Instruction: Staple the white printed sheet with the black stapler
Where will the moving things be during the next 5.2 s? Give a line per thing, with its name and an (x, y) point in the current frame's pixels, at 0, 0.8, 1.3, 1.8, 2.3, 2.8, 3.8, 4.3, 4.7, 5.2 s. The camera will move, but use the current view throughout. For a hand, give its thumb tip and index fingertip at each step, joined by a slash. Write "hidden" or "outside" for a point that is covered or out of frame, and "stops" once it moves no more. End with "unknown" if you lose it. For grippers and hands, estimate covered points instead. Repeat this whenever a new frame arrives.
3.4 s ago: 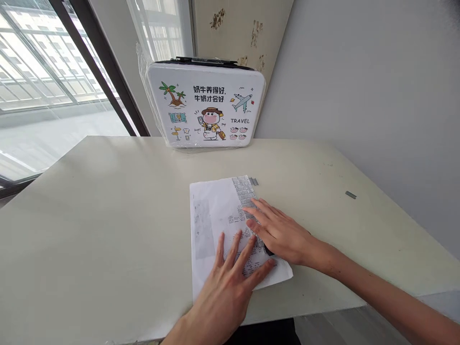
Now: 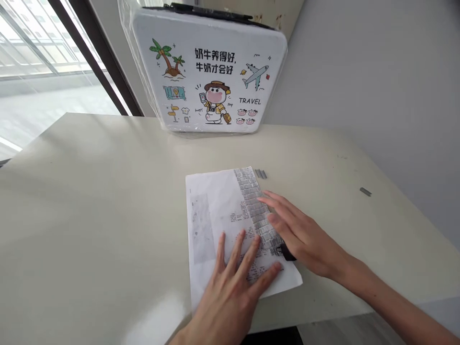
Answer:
white printed sheet: (233, 230) (224, 233) (276, 246) (321, 204) (326, 208) stops
black stapler: (289, 252) (325, 235) (368, 226) (362, 205) (287, 186) (252, 189) (252, 188) (252, 197) (257, 186) (261, 181)
left hand: (241, 286)/(281, 264) (207, 270)/(220, 237) (261, 289)/(281, 256) (336, 242)/(327, 212) (235, 183)/(238, 186) (216, 170)/(220, 175) (200, 162)/(207, 161) (211, 173)/(224, 172) (210, 171)/(215, 174) (226, 183)/(219, 162)
right hand: (271, 218)/(257, 200) (332, 242)/(323, 228) (375, 229)/(375, 222) (373, 211)/(372, 203) (293, 190)/(289, 183) (270, 175)/(257, 179) (260, 191)/(256, 183) (261, 202)/(253, 205) (273, 192)/(266, 185) (270, 189)/(269, 180)

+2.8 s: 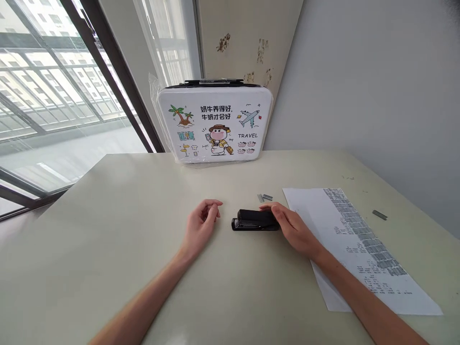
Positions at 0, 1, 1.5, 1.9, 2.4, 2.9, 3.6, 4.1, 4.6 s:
black stapler: (256, 220) (256, 220) (252, 233) (257, 221) (261, 215) (260, 214) (224, 191) (221, 187) (221, 187)
short strip of staples: hidden hidden hidden (208, 216) (210, 220) (218, 228) (219, 223) (225, 231) (315, 204)
left hand: (218, 205)/(223, 208) (204, 198)/(211, 195) (215, 206)/(227, 205) (213, 205)/(218, 207) (228, 218)/(222, 195) (239, 227)/(235, 206) (214, 208)/(229, 210) (214, 206)/(234, 213) (226, 205)/(245, 211)
right hand: (271, 209)/(260, 211) (263, 224)/(259, 216) (261, 239)/(251, 244) (274, 228)/(263, 223) (271, 224)/(266, 217) (268, 223)/(265, 214) (223, 194)/(227, 188) (227, 229)/(213, 223) (320, 209)/(317, 206)

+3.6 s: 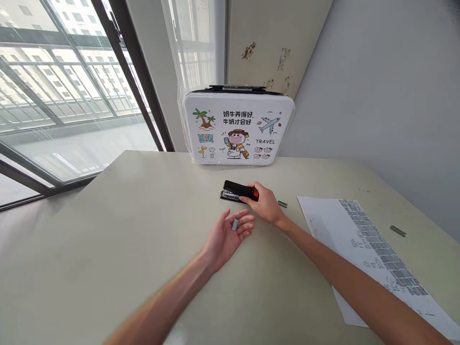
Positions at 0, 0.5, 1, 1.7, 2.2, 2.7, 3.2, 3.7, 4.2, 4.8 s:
white printed sheet: (359, 257) (359, 257) (359, 257) (359, 257) (359, 249) (353, 249) (341, 297) (233, 277) (232, 274) (235, 261)
short strip of staples: (235, 224) (242, 233) (332, 213) (402, 233) stops
left hand: (233, 209)/(248, 212) (233, 207)/(253, 215) (245, 207)/(263, 214) (246, 202)/(252, 210) (221, 199)/(205, 214) (224, 212)/(209, 217) (226, 211)/(211, 218) (226, 216)/(217, 214) (218, 207)/(215, 202) (218, 208)/(215, 206)
right hand: (240, 196)/(244, 191) (246, 230)/(234, 224) (341, 218)/(336, 215) (421, 251)/(426, 251) (391, 272)/(387, 245) (366, 247)/(360, 221) (348, 298)/(351, 260) (238, 277)/(246, 240) (254, 266)/(259, 232) (231, 191)/(230, 185)

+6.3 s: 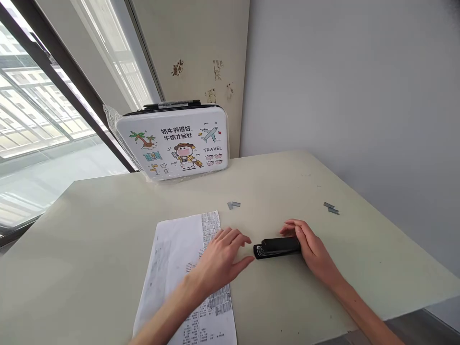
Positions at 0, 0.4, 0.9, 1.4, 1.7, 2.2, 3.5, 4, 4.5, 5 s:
white printed sheet: (189, 275) (189, 275) (189, 275) (189, 275) (189, 275) (189, 275) (189, 275) (189, 275) (189, 275) (189, 293)
black stapler: (278, 247) (282, 249) (280, 249) (280, 250) (279, 249) (280, 248) (282, 247) (280, 248) (279, 249) (275, 265)
short strip of staples: (231, 206) (231, 206) (230, 206) (225, 210) (222, 222) (234, 242) (248, 251) hidden hidden hidden
left hand: (253, 258)/(252, 248) (258, 254)/(252, 250) (232, 210)/(233, 204) (221, 206)/(226, 213) (213, 219)/(225, 217) (231, 241)/(236, 236) (249, 257)/(250, 249) (269, 258)/(264, 245) (228, 261)/(228, 249) outside/(201, 319)
right hand: (297, 227)/(286, 226) (279, 252)/(278, 242) (277, 252)/(278, 244) (277, 253)/(279, 244) (276, 253)/(278, 245) (278, 253)/(279, 244) (279, 252)/(279, 241) (299, 234)/(281, 231) (279, 254)/(277, 245) (272, 271)/(276, 260)

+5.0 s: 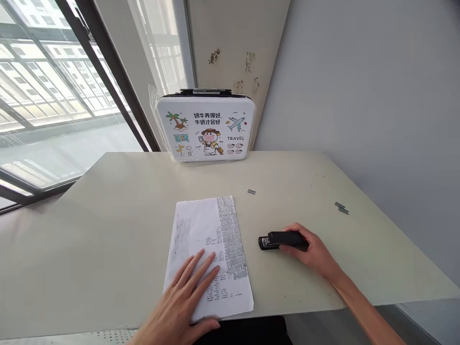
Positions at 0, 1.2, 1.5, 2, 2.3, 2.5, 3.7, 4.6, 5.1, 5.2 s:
white printed sheet: (207, 253) (224, 238) (227, 238) (235, 234) (235, 234) (235, 234) (235, 234) (235, 234) (228, 245) (230, 251)
black stapler: (283, 241) (285, 251) (285, 252) (273, 256) (272, 256) (271, 255) (267, 256) (288, 254) (305, 253) (305, 253)
left hand: (215, 315)/(221, 269) (214, 285)/(256, 272) (230, 286)/(265, 272) (251, 286)/(276, 275) (254, 283)/(279, 272) (254, 283)/(278, 272) (253, 284)/(277, 272) (246, 292)/(266, 277) (209, 277)/(217, 248) (212, 283)/(220, 253)
right hand: (282, 244)/(285, 237) (280, 256)/(281, 248) (287, 252)/(279, 240) (260, 237)/(253, 222) (260, 235)/(254, 221) (259, 235)/(254, 222) (257, 236)/(253, 224) (289, 259)/(283, 249) (307, 258)/(305, 247) (307, 258)/(304, 248)

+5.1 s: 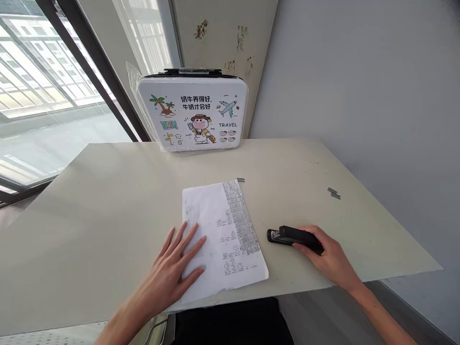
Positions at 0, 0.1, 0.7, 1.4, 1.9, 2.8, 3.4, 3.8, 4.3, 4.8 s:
white printed sheet: (218, 235) (221, 240) (267, 242) (290, 218) stops
black stapler: (295, 239) (295, 239) (311, 229) (302, 231) (295, 234) (271, 237) (242, 231) (244, 216) (245, 212) (244, 203)
left hand: (200, 267)/(207, 238) (202, 272)/(210, 243) (251, 276)/(254, 245) (251, 245)/(258, 227) (209, 232)/(217, 228) (209, 231)/(217, 228) (210, 230)/(217, 227) (216, 212)/(221, 211) (219, 193)/(222, 197) (220, 190)/(222, 193)
right hand: (296, 243)/(295, 233) (296, 243)/(294, 234) (310, 233)/(313, 226) (303, 237)/(305, 229) (295, 240)/(295, 229) (272, 243)/(271, 234) (241, 236)/(243, 229) (244, 220)/(245, 213) (243, 217)/(246, 212) (242, 206)/(244, 201)

